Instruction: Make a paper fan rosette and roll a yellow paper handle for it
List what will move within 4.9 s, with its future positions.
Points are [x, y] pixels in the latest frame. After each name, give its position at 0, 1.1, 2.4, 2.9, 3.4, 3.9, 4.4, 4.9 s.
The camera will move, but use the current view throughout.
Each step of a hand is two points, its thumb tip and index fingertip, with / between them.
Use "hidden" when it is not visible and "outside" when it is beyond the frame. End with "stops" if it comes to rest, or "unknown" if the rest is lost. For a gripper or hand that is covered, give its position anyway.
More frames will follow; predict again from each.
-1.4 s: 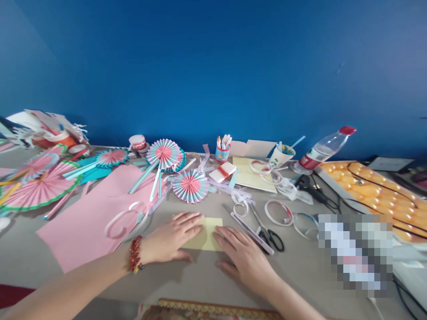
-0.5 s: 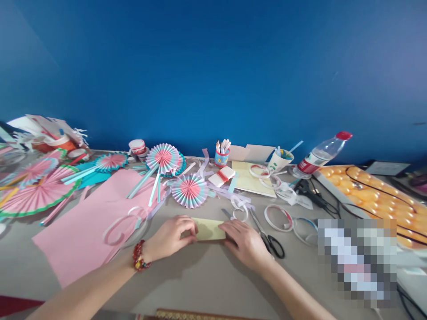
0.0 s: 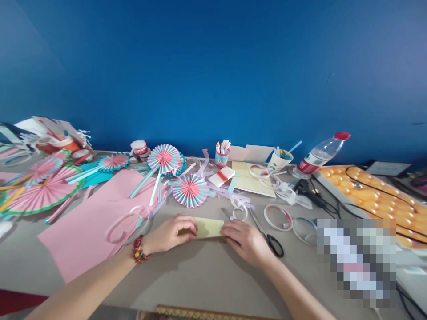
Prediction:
pale yellow paper rectangle: [204, 228] [201, 182] [196, 186] stops
pale yellow paper rectangle: hidden [196, 240] [210, 249] [204, 245] stops
left hand: [197, 237]/[197, 239] [193, 183]/[193, 183] [193, 247]/[192, 253] [204, 286]/[214, 256] [210, 311]/[216, 253] [209, 308]/[214, 252] stops
right hand: [227, 236]/[220, 236] [208, 290]/[202, 250] [227, 257]/[222, 258] [223, 241]/[220, 246] [223, 238]/[220, 242] [222, 237]/[217, 237] stops

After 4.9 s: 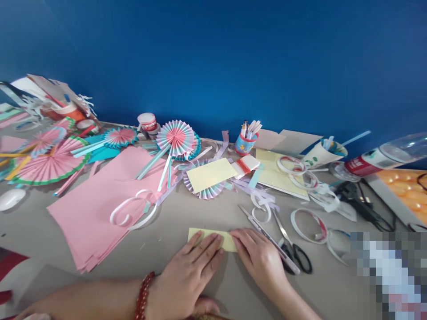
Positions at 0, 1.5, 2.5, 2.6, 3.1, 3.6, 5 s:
left hand: [215, 309]/[227, 252] [216, 310]/[226, 252] [215, 307]/[225, 252] [216, 306]/[225, 252] [217, 308]/[226, 253] [218, 314]/[227, 253] [180, 274]/[193, 242]
right hand: [238, 237]/[231, 237] [242, 237]/[237, 232] [244, 237]/[242, 230] [248, 238]/[244, 230] [251, 242]/[241, 231] [261, 271]/[250, 252] [259, 273]/[247, 250]

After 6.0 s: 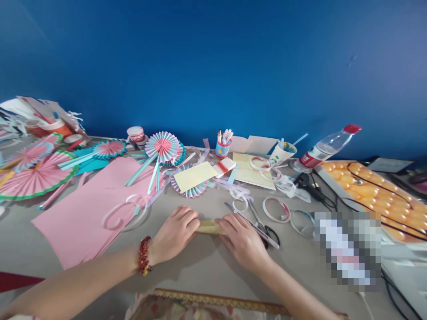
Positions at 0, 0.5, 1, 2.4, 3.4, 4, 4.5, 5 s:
left hand: [197, 228]/[197, 229] [192, 227]/[193, 231] [191, 235]/[195, 236] [190, 237]/[194, 238] [182, 231]/[181, 236] [205, 281]/[212, 242] [206, 268]/[210, 234] [201, 280]/[208, 244]
right hand: [222, 232]/[216, 224] [222, 234]/[218, 234] [223, 242]/[217, 240] [231, 217]/[229, 209] [226, 233]/[222, 237] [223, 233]/[215, 233] stops

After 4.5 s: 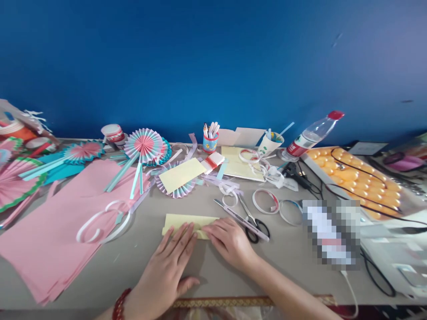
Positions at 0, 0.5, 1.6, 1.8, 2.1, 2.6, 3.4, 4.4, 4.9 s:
left hand: [197, 270]/[200, 235] [193, 282]/[198, 244] [190, 289]/[196, 248] [191, 289]/[196, 247] [191, 288]/[197, 246] [190, 294]/[196, 248] [191, 286]/[195, 242] [190, 278]/[192, 239] [165, 265]/[170, 237]
right hand: [211, 233]/[202, 232] [212, 233]/[204, 233] [213, 235]/[200, 236] [212, 235]/[200, 237] [212, 236]/[200, 237] [213, 233]/[205, 229] [215, 231]/[206, 224] [226, 249]/[216, 243] [238, 246]/[223, 244]

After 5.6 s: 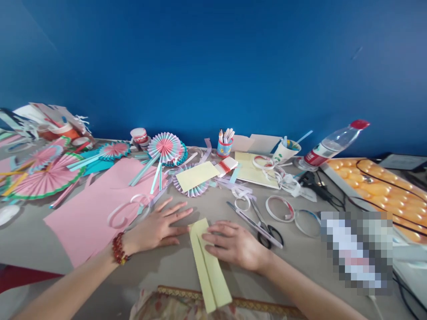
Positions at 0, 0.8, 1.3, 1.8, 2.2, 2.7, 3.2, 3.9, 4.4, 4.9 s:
pale yellow paper rectangle: [209, 262] [204, 236] stops
left hand: [180, 238]/[192, 228] [185, 237]/[190, 240] [186, 234]/[187, 238] [183, 227]/[178, 231] [200, 285]/[209, 242] [202, 293]/[207, 241] [203, 294]/[206, 242] unknown
right hand: [214, 251]/[208, 251] [226, 245]/[221, 245] [223, 247]/[219, 248] [223, 241]/[226, 249] stops

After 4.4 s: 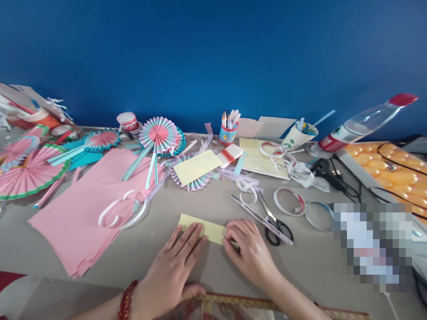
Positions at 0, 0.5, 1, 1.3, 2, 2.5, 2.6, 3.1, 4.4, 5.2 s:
right hand: [228, 236]/[230, 244] [229, 236]/[230, 244] [230, 236]/[230, 243] [231, 236]/[227, 235] [269, 263]/[246, 256] [225, 260]/[216, 242] [226, 259]/[218, 244] [228, 254]/[218, 242] [228, 241]/[222, 242] [231, 240]/[223, 238]

